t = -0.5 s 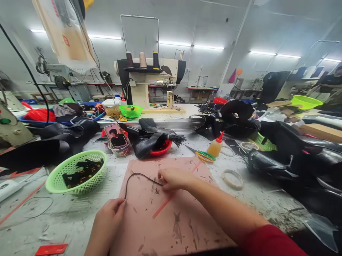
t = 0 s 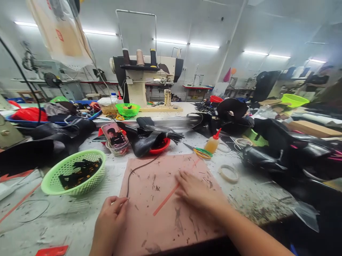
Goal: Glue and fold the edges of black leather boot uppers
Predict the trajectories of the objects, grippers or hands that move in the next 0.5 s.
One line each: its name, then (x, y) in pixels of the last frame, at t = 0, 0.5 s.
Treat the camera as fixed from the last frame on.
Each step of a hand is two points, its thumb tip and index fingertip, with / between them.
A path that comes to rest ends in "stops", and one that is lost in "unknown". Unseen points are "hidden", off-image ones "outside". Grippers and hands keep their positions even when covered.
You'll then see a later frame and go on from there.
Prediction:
translucent red strip: (176, 188) (184, 186)
left hand: (124, 202)/(127, 201) (170, 229)/(173, 232)
right hand: (175, 191)/(174, 177) (218, 161)/(223, 167)

